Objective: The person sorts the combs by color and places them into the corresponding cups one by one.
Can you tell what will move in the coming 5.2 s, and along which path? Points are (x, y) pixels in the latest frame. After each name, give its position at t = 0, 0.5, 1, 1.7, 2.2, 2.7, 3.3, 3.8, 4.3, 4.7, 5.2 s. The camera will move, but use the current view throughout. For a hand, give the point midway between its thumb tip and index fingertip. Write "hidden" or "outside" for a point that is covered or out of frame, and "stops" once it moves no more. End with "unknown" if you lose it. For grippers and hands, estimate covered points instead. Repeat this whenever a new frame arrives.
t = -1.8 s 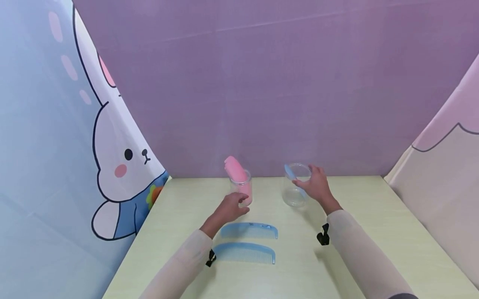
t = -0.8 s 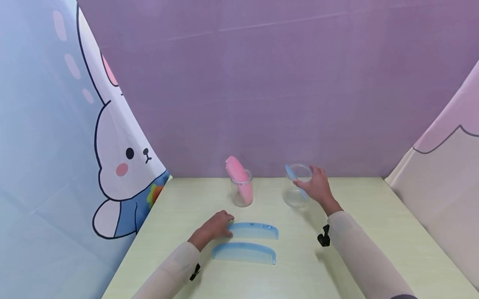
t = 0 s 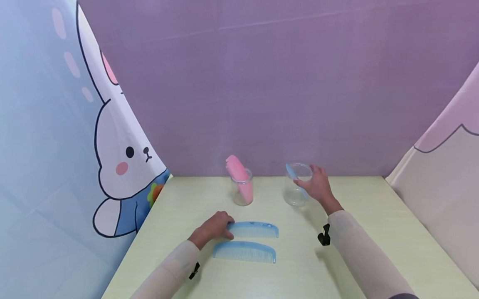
blue comb with decorated spine: (251, 228) (250, 227) (250, 224) (252, 209) (254, 197) (258, 185) (264, 178) (269, 174) (270, 173) (273, 172) (286, 169)
left hand: (232, 231) (232, 231) (232, 229) (234, 215) (236, 206) (240, 195) (245, 189) (249, 186) (251, 180) (256, 173) (274, 161)

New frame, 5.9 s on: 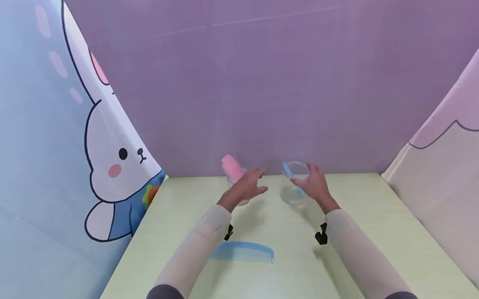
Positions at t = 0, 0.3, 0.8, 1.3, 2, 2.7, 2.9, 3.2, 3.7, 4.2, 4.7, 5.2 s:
plain blue comb: (242, 251) (242, 251) (242, 251) (242, 251) (242, 251) (242, 251) (244, 251) (244, 251) (244, 249) (245, 247) (244, 237) (242, 219)
left hand: (266, 179) (263, 188) (252, 207) (240, 222) (229, 238) (224, 252) (224, 253) (222, 253) (222, 253) (223, 249) (222, 241) (222, 227)

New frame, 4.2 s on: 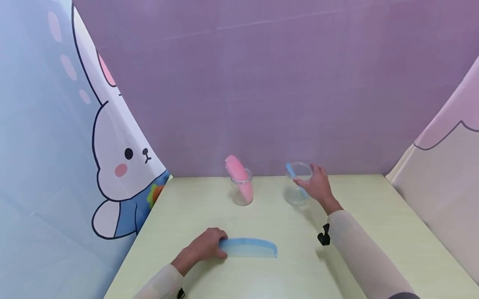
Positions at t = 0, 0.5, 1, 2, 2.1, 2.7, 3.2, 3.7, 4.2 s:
plain blue comb: (247, 247) (246, 236) (245, 219) (250, 195) (251, 194) (256, 184) (263, 177) (267, 175) (275, 171)
left hand: (226, 249) (225, 240) (225, 226) (232, 207) (233, 206) (238, 196) (245, 190) (248, 185) (259, 172)

